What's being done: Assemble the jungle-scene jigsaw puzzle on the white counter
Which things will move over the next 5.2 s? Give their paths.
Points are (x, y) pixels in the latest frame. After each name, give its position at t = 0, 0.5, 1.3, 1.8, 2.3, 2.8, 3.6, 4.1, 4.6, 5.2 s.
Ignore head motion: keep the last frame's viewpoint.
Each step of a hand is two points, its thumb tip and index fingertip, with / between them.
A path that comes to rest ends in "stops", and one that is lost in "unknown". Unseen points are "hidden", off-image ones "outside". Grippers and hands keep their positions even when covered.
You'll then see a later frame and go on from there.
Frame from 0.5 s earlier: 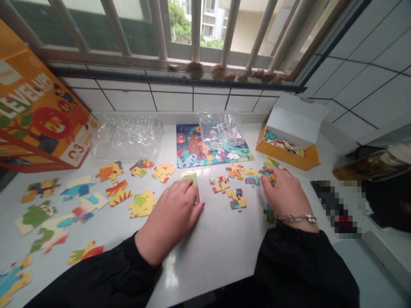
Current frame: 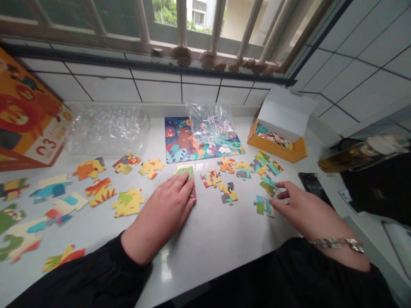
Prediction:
green treetop puzzle piece: (8, 217) (8, 217) (8, 217) (8, 217) (8, 217) (8, 217) outside outside (168, 195) (164, 194)
red lion mane puzzle piece: (64, 258) (64, 258) (64, 258) (64, 258) (64, 258) (69, 263) (114, 219) stops
turquoise and green river puzzle piece: (265, 206) (263, 201) (236, 194) hidden hidden hidden hidden hidden hidden hidden
left hand: (193, 198)/(194, 182) (194, 198)/(193, 179) (194, 198)/(195, 183) (217, 233)/(199, 243) (167, 229)/(165, 227) (83, 259)/(52, 232) (34, 217)/outside outside (166, 183)/(170, 181) (165, 181)/(169, 182)
right hand: (275, 196)/(278, 186) (261, 207)/(260, 197) (247, 193)/(235, 192) (228, 173)/(220, 176) (229, 175)/(223, 177) (229, 176)/(223, 177) (228, 176)/(222, 178) (227, 177)/(221, 179) (224, 178)/(218, 181) (221, 182)/(214, 182)

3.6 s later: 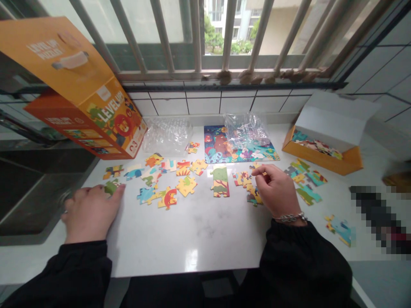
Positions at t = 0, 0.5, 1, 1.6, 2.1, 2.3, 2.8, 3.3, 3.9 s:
green treetop puzzle piece: (111, 187) (116, 178) (208, 184) (205, 184) (206, 185) (209, 187) (203, 203) (109, 201) (108, 202)
left hand: (128, 187)/(105, 189) (117, 177)/(107, 178) (207, 175)/(209, 174) (205, 174)/(207, 175) (206, 174)/(207, 175) (210, 176)/(210, 177) (206, 189)/(209, 194) (108, 193)/(113, 191) (162, 175)/(166, 175)
right hand: (260, 176)/(255, 177) (259, 176)/(254, 178) (256, 177)/(250, 179) (253, 181)/(246, 180) (251, 180)/(245, 181) (251, 181)/(245, 182) stops

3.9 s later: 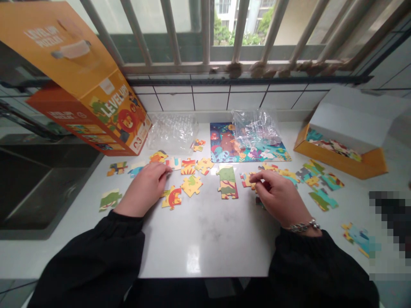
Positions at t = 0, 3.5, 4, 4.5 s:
light blue and yellow puzzle piece: (360, 238) (338, 217) (346, 224) (346, 224)
right hand: (258, 183)/(251, 183) (344, 199)/(338, 203) (350, 198)/(343, 202) (341, 181)/(332, 189)

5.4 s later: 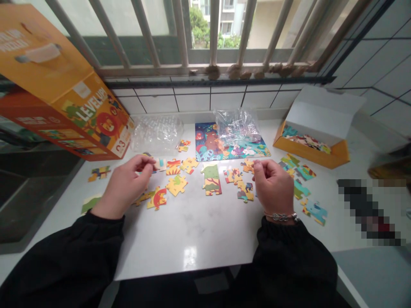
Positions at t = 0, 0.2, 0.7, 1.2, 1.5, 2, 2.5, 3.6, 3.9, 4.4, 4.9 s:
orange, yellow and maroon animal puzzle piece: (184, 145) (184, 145) (183, 145) (187, 139) (207, 166) (222, 177) (215, 200) stops
left hand: (153, 167)/(155, 165) (179, 156)/(187, 152) (180, 151)/(186, 145) (195, 138)/(188, 130) (203, 161)/(200, 156) (202, 181)/(205, 176) (211, 203)/(214, 188) (212, 207)/(215, 198) (212, 207)/(214, 198) (212, 207)/(215, 196) (209, 197)/(218, 191)
right hand: (258, 163)/(255, 172) (256, 163)/(254, 173) (252, 164)/(250, 174) (248, 166)/(247, 177) (228, 178)/(227, 179) (230, 172)/(228, 176) (223, 196)/(219, 193) (222, 196)/(222, 198) (222, 196)/(222, 198) (221, 195)/(221, 196) (227, 177)/(225, 182)

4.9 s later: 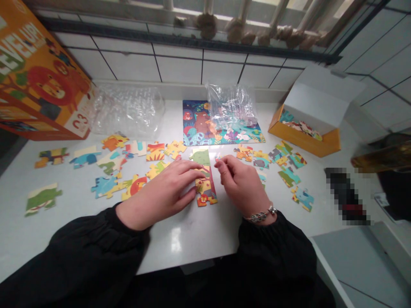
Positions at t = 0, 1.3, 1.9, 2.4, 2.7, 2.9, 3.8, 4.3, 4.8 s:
left hand: (197, 187)/(208, 181) (203, 193)/(207, 188) (203, 198)/(204, 189) (200, 187)/(201, 188) (200, 189)/(207, 186) (200, 190)/(206, 187) (216, 213)/(202, 218) stops
right hand: (219, 164)/(216, 171) (213, 170)/(217, 189) (280, 161)/(278, 153) (325, 173)/(317, 162) (302, 167)/(294, 158) (286, 160)/(278, 155) (241, 163)/(235, 158) (243, 161)/(238, 158) (245, 161)/(240, 157)

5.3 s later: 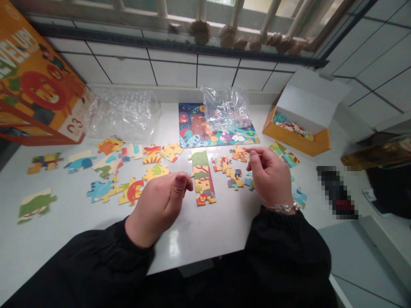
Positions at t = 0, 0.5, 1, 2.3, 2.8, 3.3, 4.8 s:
light blue and yellow puzzle piece: (299, 198) (299, 198) (299, 198) (299, 198) (299, 198) (281, 195) hidden
right hand: (252, 153)/(246, 153) (398, 160)/(333, 164) (366, 154)/(316, 162) (310, 173)/(307, 166) unknown

